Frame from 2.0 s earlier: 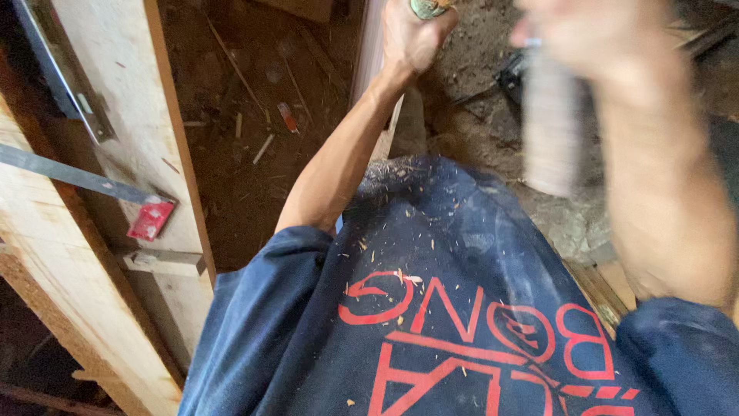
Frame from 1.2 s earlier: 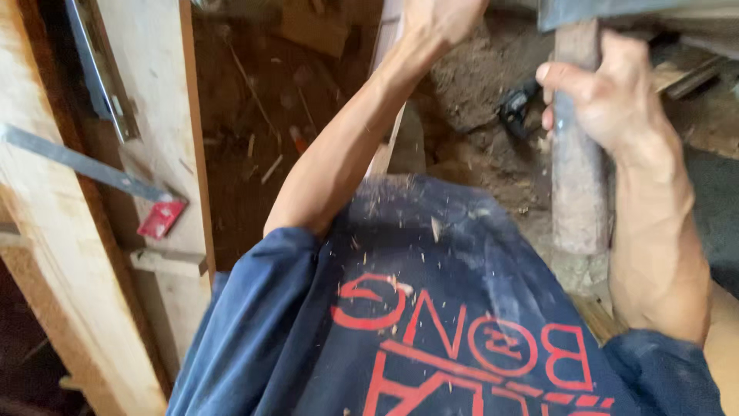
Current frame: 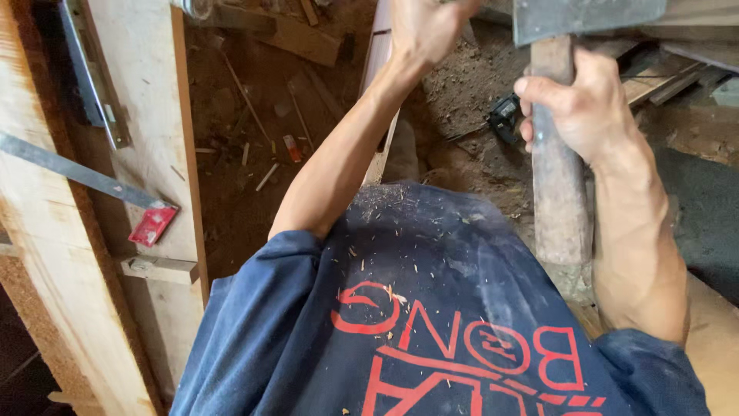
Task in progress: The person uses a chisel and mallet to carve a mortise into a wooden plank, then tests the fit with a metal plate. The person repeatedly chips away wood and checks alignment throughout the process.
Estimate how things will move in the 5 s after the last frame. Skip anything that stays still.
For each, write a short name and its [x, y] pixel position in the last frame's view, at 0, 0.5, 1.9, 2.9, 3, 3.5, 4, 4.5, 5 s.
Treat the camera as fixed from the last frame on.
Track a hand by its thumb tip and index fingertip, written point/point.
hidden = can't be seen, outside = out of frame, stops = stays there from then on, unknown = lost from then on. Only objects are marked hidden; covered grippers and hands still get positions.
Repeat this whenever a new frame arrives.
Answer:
hatchet with wooden handle: [559, 98] [475, 75] [353, 117] [138, 95] [136, 92] [137, 95] [117, 75] stops
narrow chisel with frayed handle: [418, 43] [417, 40] [183, 99] [122, 170] [120, 165] [114, 146] stops
metal mortise lock: [90, 72] [90, 72] [90, 72] [90, 72] [90, 72] outside outside [471, 69] [406, 46]
left hand: [465, 2]/[459, 5] [444, 37]/[440, 20] [242, 127]/[222, 100] [100, 174]/[91, 141] [82, 132]/[66, 105] outside [109, 140]/[89, 144] [364, 104]/[338, 57] [324, 127]/[316, 105]
right hand: [526, 81]/[530, 76] [446, 57]/[458, 45] [310, 134]/[312, 125] [82, 114]/[107, 79] [85, 112]/[112, 84] [84, 121]/[97, 86] outside/[106, 23] [450, 81]/[443, 80] [395, 71]/[408, 78]

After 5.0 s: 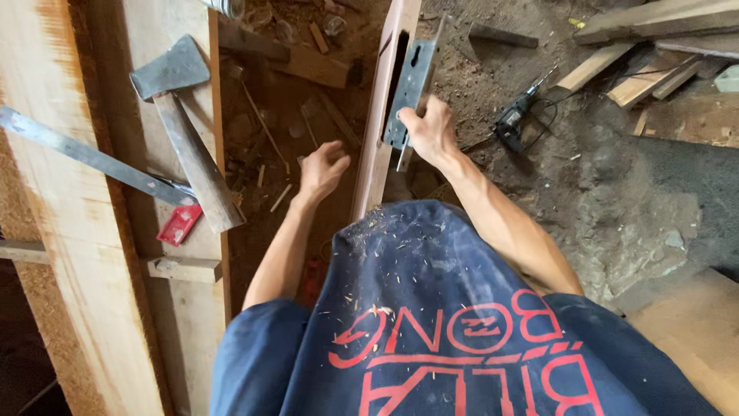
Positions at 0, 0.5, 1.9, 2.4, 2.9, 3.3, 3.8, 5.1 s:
metal mortise lock: [413, 92] [403, 78] [402, 84] [404, 92] [401, 82] [396, 80] [393, 80] [273, 119]
left hand: [346, 159]/[338, 142] [364, 144]/[358, 134] [400, 115]/[386, 99] [402, 115]/[387, 98] [401, 115]/[385, 99] [392, 131]/[379, 114] [385, 135]/[372, 132] [288, 149]/[291, 133]
right hand: [406, 112]/[417, 117] [392, 88]/[411, 88] outside outside outside [428, 45]/[439, 40] [440, 146]/[449, 139] [300, 157]/[300, 134]

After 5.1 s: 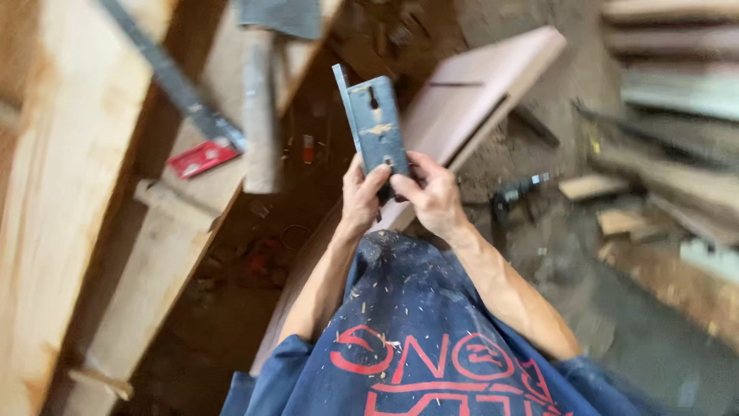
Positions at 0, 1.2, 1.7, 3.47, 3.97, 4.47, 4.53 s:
hatchet with wooden handle: [261, 75] [298, 139] [314, 148] [567, 270] [572, 275] [564, 273] [563, 273]
narrow chisel with frayed handle: [226, 127] [221, 136] [235, 175] hidden hidden [550, 128] [552, 120]
metal mortise lock: [376, 129] [381, 241] stops
left hand: [382, 164]/[387, 149] [228, 142]/[185, 135] [221, 195]/[237, 173] unknown
right hand: [396, 180]/[399, 155] [271, 155]/[280, 145] [293, 181]/[293, 154] [565, 278]/[573, 270] [571, 284]/[580, 271] [564, 289]/[583, 267] [564, 290]/[586, 267]

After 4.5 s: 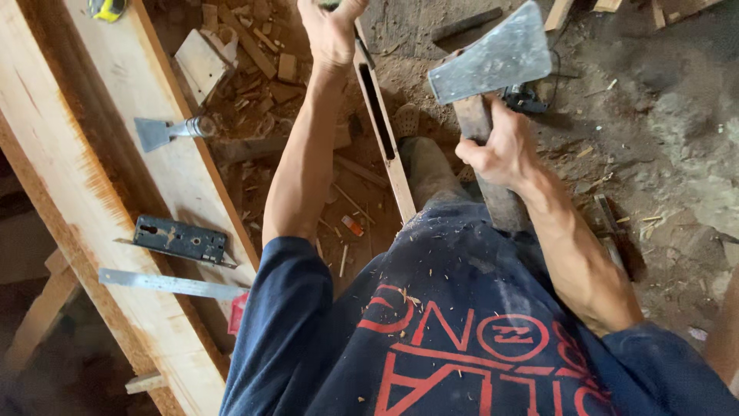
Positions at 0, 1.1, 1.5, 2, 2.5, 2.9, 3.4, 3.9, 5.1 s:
hatchet with wooden handle: [483, 121] [470, 139] [463, 57] [455, 42] [433, 72] [427, 99] [402, 83] [462, 104] [470, 123]
narrow chisel with frayed handle: [344, 17] [384, 65] [370, 59] [363, 48] [367, 49] [373, 74] [356, 30] [375, 56] [324, 34]
left hand: outside [400, 77]/[390, 39] [386, 56]/[382, 35] [382, 49]/[377, 30] [388, 48]/[379, 21] [388, 74]/[387, 39] [382, 41]/[370, 12] [395, 46]/[383, 35] outside
right hand: [465, 140]/[472, 101] [421, 117]/[419, 83] [444, 73]/[455, 54] [435, 66]/[451, 68] [411, 86]/[423, 60] [416, 106]/[427, 108] [390, 90]/[396, 40] [440, 114]/[453, 96] [452, 127]/[464, 120]

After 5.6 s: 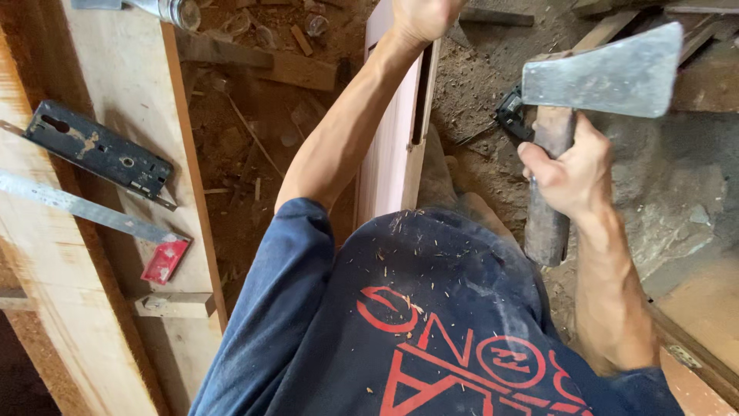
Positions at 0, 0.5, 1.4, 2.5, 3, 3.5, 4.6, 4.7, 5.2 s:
hatchet with wooden handle: [558, 139] [567, 95] [473, 72] [493, 110] [521, 126] [526, 108] [511, 165] [507, 167] [483, 166]
narrow chisel with frayed handle: [426, 7] [453, 4] [400, 23] hidden hidden outside [401, 49] [388, 70] [284, 47]
right hand: [528, 145]/[540, 128] [504, 75]/[503, 114] [462, 62]/[470, 58] [475, 111]/[485, 112] [501, 124]/[509, 135] [501, 103]/[520, 90] [492, 158]/[498, 161] [487, 160]/[494, 164] [461, 163]/[479, 161]

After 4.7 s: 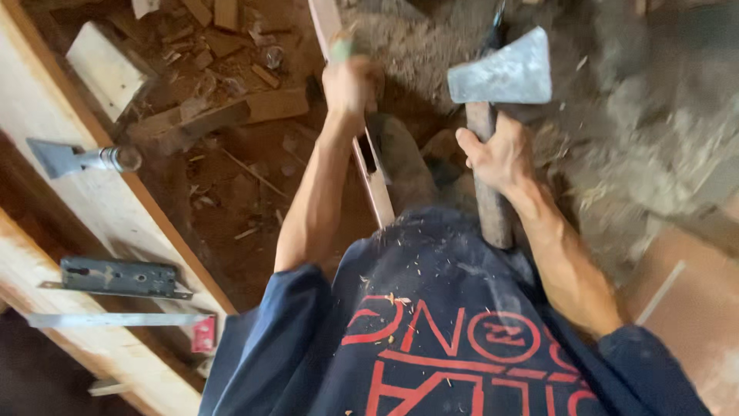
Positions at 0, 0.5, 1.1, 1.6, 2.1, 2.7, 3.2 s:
hatchet with wooden handle: [487, 133] [462, 139] [468, 141] [336, 187] [241, 218] [257, 196] [251, 188]
narrow chisel with frayed handle: [346, 67] [217, 90] [309, 95] [178, 161] [150, 157] [102, 157] [102, 157]
left hand: [371, 66]/[366, 51] [231, 62]/[207, 49] [318, 70]/[310, 66] [210, 176]/[206, 165] [205, 174]/[148, 150] [133, 174]/[121, 161] [155, 99]/[120, 66]
right hand: [463, 132]/[475, 133] [436, 142]/[459, 134] [438, 144]/[452, 141] [314, 200]/[325, 190] [218, 231]/[232, 220] [230, 201]/[247, 197] [219, 192]/[237, 187]

